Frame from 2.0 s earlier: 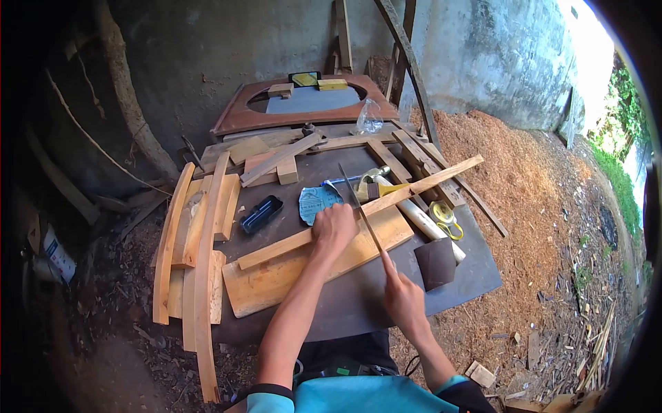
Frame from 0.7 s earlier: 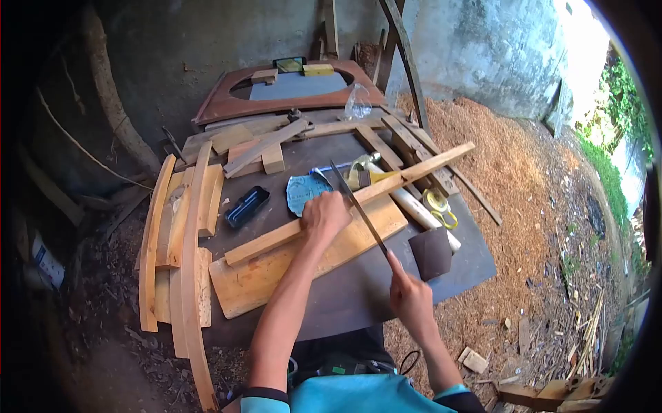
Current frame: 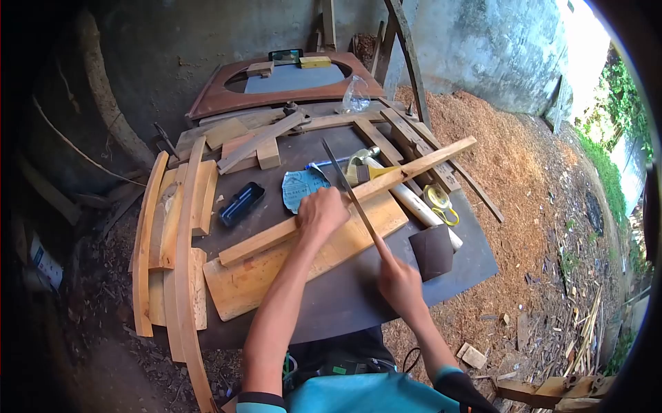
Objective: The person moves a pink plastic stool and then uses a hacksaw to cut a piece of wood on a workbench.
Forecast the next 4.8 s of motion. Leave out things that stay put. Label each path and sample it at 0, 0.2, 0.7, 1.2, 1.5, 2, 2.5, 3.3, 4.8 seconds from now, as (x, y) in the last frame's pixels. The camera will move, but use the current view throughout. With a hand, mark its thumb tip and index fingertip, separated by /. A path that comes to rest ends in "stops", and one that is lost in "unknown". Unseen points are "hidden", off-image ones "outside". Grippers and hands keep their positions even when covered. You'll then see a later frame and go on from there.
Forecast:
hacksaw blade: (351, 192) (332, 162) (333, 164) (353, 198) (353, 198) (353, 202) (330, 165) (330, 155) (359, 208)
right hand: (388, 270)/(381, 239) (368, 234)/(364, 199) (370, 241)/(363, 203) (387, 272)/(383, 238) (392, 278)/(385, 248) (388, 280)/(380, 249) (371, 241)/(365, 203) (359, 215)/(359, 184) (393, 279)/(383, 246)

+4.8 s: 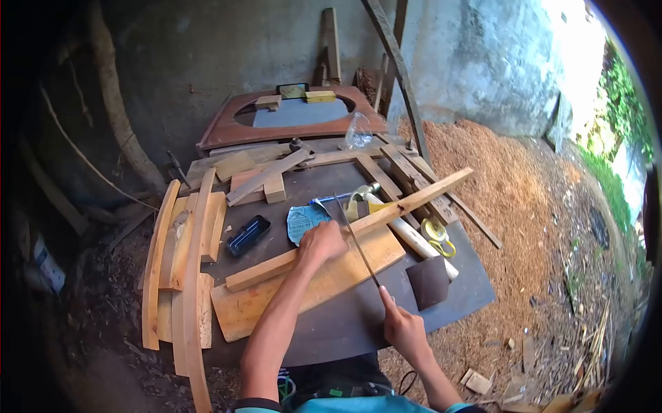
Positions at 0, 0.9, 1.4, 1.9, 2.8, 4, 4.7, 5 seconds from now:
hacksaw blade: (357, 243) (341, 216) (337, 203) (357, 241) (339, 213) (327, 196) (350, 230) (360, 245)
right hand: (389, 308)/(379, 278) (378, 281)/(368, 245) (373, 281)/(366, 248) (389, 312)/(382, 281) (374, 282)/(366, 247) (365, 261)/(355, 231) (384, 287)/(389, 288) (392, 309)/(393, 299)

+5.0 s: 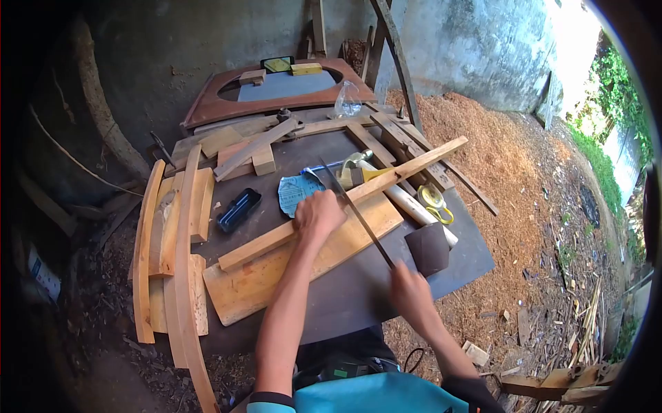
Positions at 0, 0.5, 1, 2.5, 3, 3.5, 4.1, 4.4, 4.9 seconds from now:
hacksaw blade: (357, 213) (365, 226) (385, 251) (366, 223) (324, 159) (341, 186) (333, 180) (382, 241) (396, 236)
long narrow wooden strip: (345, 198) (343, 200) (344, 199) (348, 200) (350, 198) (346, 194) (345, 193) (342, 195) (346, 179)
left hand: (334, 211)/(329, 208) (332, 210)/(327, 207) (333, 213)/(329, 209) (337, 214)/(330, 211) (333, 213)/(330, 212) (331, 207)/(325, 205) (329, 208)/(326, 208) (331, 207)/(325, 205) (343, 198)/(319, 195)
right hand: (394, 278)/(394, 268) (398, 282)/(401, 279) (423, 316)/(427, 316) (401, 286)/(408, 290) (354, 214)/(358, 215) (377, 240)/(382, 245) (366, 234)/(368, 230) (422, 304)/(430, 309) (428, 306)/(434, 310)

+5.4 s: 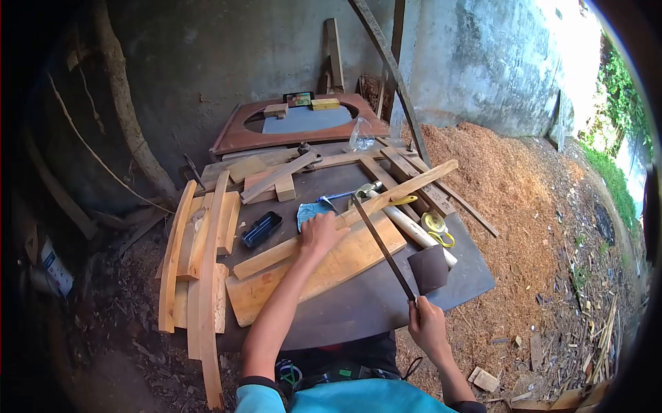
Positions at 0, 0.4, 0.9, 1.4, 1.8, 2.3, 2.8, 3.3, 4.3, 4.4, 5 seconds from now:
hacksaw blade: (383, 247) (370, 222) (327, 191) (353, 233) (345, 220) (328, 193) (372, 263) (374, 267) (343, 219) (328, 193) (370, 263)
left hand: (348, 231)/(331, 226) (347, 235)/(333, 229) (339, 233)/(332, 228) (337, 236)/(333, 232) (336, 233)/(333, 230) (341, 232)/(333, 229) (339, 236)/(331, 231) (340, 240)/(332, 232) (338, 240)/(333, 232) (339, 237)/(333, 230) (338, 238)/(329, 239)
right hand: (411, 305)/(416, 309) (395, 279)/(400, 281) (351, 234)/(357, 239) (385, 292)/(387, 289) (371, 273)/(372, 269) (354, 242)/(355, 240) (402, 322)/(410, 324) (400, 331)/(408, 331) (371, 273)/(373, 271) (351, 239)/(354, 238) (398, 314)/(402, 312)

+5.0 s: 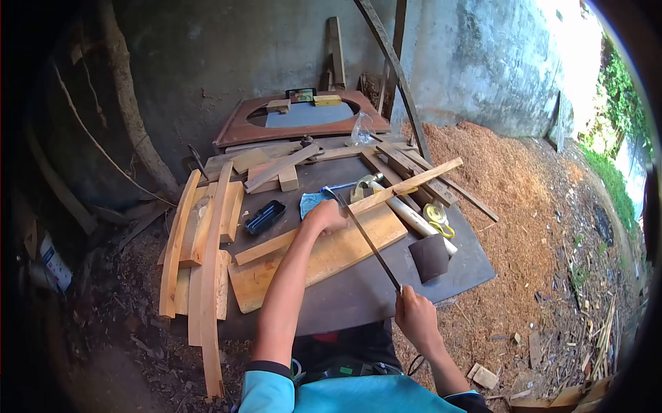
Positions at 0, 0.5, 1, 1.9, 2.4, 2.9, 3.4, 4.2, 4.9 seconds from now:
hacksaw blade: (372, 248) (370, 244) (365, 232) (365, 237) (340, 197) (354, 222) (363, 234) (354, 220) (354, 220)
right hand: (401, 298)/(404, 297) (398, 296)/(401, 289) (394, 291)/(396, 283) (392, 288)/(397, 289) (366, 250)/(369, 249) (381, 280)/(385, 277) (388, 287)/(391, 281) (379, 270)/(383, 269) (382, 273)/(385, 273)

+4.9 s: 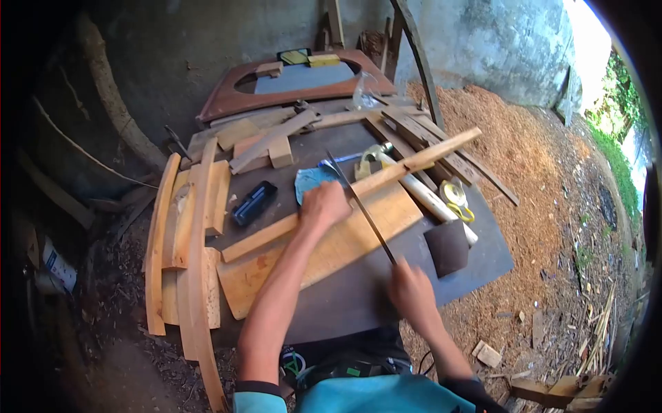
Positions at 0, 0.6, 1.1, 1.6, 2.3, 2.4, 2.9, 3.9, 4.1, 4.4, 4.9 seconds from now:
hacksaw blade: (361, 206) (380, 235) (382, 236) (390, 238) (384, 229) (359, 197) (345, 184) (379, 228) (334, 170) (345, 182) (339, 171)
left hand: (340, 206)/(334, 201) (345, 205)/(334, 202) (346, 214)/(335, 212) (343, 210)/(333, 213) (343, 210)/(336, 204) (343, 211)/(337, 205) (345, 207)/(335, 201) (345, 207)/(332, 208) (343, 206)/(332, 209) (346, 208)/(331, 213) (347, 211)/(334, 217)
right hand: (394, 271)/(398, 271) (413, 304)/(420, 306) (416, 307)/(423, 306) (426, 296)/(427, 285) (425, 292)/(427, 288) (401, 259)/(405, 259) (380, 237)/(383, 232) (407, 276)/(411, 272) (369, 220)/(370, 217) (379, 238)/(382, 235) (370, 230)/(374, 228)

